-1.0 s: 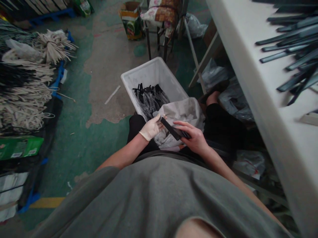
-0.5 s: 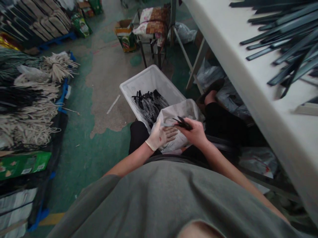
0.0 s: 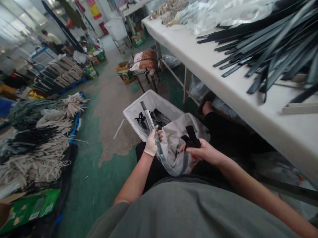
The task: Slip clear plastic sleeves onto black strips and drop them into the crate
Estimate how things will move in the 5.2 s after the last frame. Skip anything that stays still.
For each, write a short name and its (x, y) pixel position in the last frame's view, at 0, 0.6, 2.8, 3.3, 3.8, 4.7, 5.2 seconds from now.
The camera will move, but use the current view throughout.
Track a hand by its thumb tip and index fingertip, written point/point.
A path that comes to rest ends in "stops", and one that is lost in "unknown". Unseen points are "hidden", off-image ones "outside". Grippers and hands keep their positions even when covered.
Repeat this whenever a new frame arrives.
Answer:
bundle of black strips: (192, 139) (191, 124) (198, 122) (193, 125) (181, 141) (178, 143) (174, 122)
black strip: (163, 157) (189, 155) hidden hidden hidden hidden hidden
clear plastic sleeve: (163, 157) (184, 160) hidden hidden hidden hidden hidden
clear plastic sleeve: hidden hidden hidden hidden (167, 151) (159, 135) (169, 144)
left hand: (154, 129)/(157, 127) (183, 152)/(182, 143) unknown
right hand: (186, 150)/(181, 149) (184, 130)/(180, 129) (189, 123)/(189, 124) (184, 131)/(186, 132) (173, 142)/(172, 140) (171, 152)/(170, 143) (165, 125)/(166, 123)

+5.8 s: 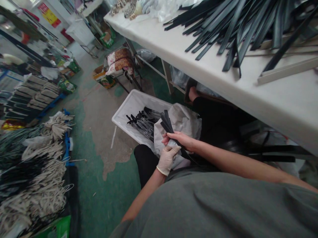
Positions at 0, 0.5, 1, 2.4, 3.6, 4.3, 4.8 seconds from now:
bundle of black strips: (168, 127) (167, 133) (173, 129) (170, 131) (165, 136) (173, 126) (167, 139)
clear plastic sleeve: (172, 144) (152, 138) (152, 140) (148, 131) (157, 143) (158, 142) (168, 147)
black strip: hidden hidden (165, 137) (168, 140) (165, 142) (167, 144) (170, 145)
left hand: (179, 146)/(177, 145) (158, 138)/(158, 138) (151, 136)/(152, 138) (159, 132)/(160, 134) (158, 137)/(160, 137) (157, 138)/(160, 138) (162, 140)/(168, 140)
right hand: (166, 135)/(164, 137) (164, 143)/(171, 143) (167, 141)/(172, 141) (170, 140)/(174, 142) (167, 143)/(172, 144) (171, 137)/(170, 136) (171, 142)/(167, 141)

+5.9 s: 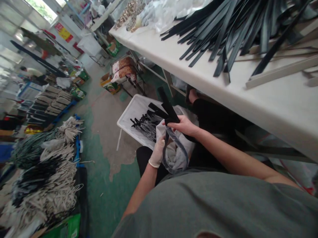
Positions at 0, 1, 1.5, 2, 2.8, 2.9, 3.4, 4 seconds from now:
bundle of black strips: (171, 116) (164, 117) (179, 110) (177, 112) (172, 125) (176, 122) (164, 133) (170, 125)
clear plastic sleeve: (158, 156) (139, 133) hidden hidden hidden hidden hidden hidden
black strip: (172, 169) (134, 130) hidden hidden hidden hidden hidden hidden
clear plastic sleeve: hidden hidden hidden hidden (175, 168) (174, 170) (158, 153) (160, 137)
right hand: (168, 125)/(165, 125) (163, 126)/(161, 124) (174, 117)/(174, 116) (173, 120)/(173, 119) (165, 132)/(168, 134) (168, 127)/(171, 129) (169, 148)/(163, 142) (165, 136)/(168, 136)

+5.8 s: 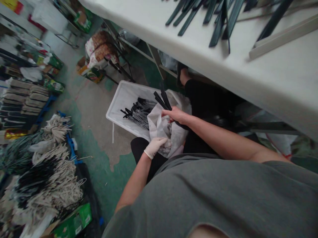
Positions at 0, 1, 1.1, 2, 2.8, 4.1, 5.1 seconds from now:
bundle of black strips: (166, 105) (161, 113) (161, 113) (154, 122) (154, 119) (159, 124) (159, 130)
clear plastic sleeve: (166, 141) (143, 127) (144, 128) (140, 127) (147, 126) (143, 130) (155, 140)
black strip: hidden (156, 127) (156, 127) (155, 127) (159, 128) (157, 130) (157, 136)
left hand: (168, 138)/(166, 141) (140, 124)/(145, 126) (141, 125)/(146, 127) (150, 124)/(154, 127) (142, 123)/(147, 124) (149, 126)/(148, 131) (156, 134)/(156, 132)
right hand: (160, 112)/(163, 114) (159, 125)/(161, 124) (159, 124)/(161, 124) (159, 128)/(164, 129) (158, 127)/(162, 128) (161, 132)/(168, 133) (158, 134)/(157, 133)

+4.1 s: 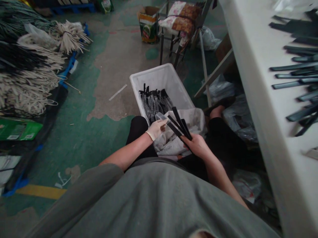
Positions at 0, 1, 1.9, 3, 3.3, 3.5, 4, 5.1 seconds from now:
bundle of black strips: (183, 128) (184, 134) (217, 114) (220, 114) (193, 115) (208, 112) (208, 114) (188, 128)
clear plastic sleeve: (163, 119) (170, 136) (171, 159) (160, 139) (149, 106) (155, 112) hidden hidden
black strip: (175, 130) (176, 136) (173, 161) (171, 142) (149, 99) (156, 107) hidden hidden
left hand: (171, 121)/(166, 123) (176, 133)/(177, 132) (181, 137)/(182, 138) (167, 119)/(165, 123) (149, 76)/(142, 70) (158, 92)/(158, 94) (178, 138)/(174, 139) (170, 142)/(169, 142)
right hand: (180, 135)/(182, 141) (181, 136)/(179, 134) (207, 119)/(199, 114) (206, 119)/(203, 115) (184, 121)/(185, 114) (197, 118)/(196, 115) (199, 118)/(198, 117) (178, 129)/(178, 133)

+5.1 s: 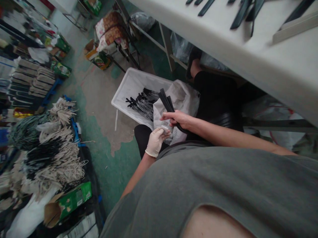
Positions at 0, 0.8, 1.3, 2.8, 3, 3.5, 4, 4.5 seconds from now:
clear plastic sleeve: (164, 131) (170, 127) (134, 110) (135, 128) (139, 128) (137, 107) (140, 107) (147, 110)
black strip: hidden hidden hidden (160, 118) (162, 117) (163, 110) (162, 113) (163, 115)
left hand: (163, 129)/(164, 130) (169, 125)/(173, 127) (110, 100)/(114, 102) (146, 115)/(148, 116) (151, 115)/(153, 117) (153, 104)/(155, 108) (153, 107)/(154, 110) (152, 109)/(153, 112)
right hand: (162, 115)/(165, 118) (165, 119)/(169, 119) (169, 107)/(167, 116) (168, 118)/(171, 118) (167, 117)/(170, 117) (168, 111)/(171, 115) (166, 114)/(170, 118) (165, 115)/(169, 119)

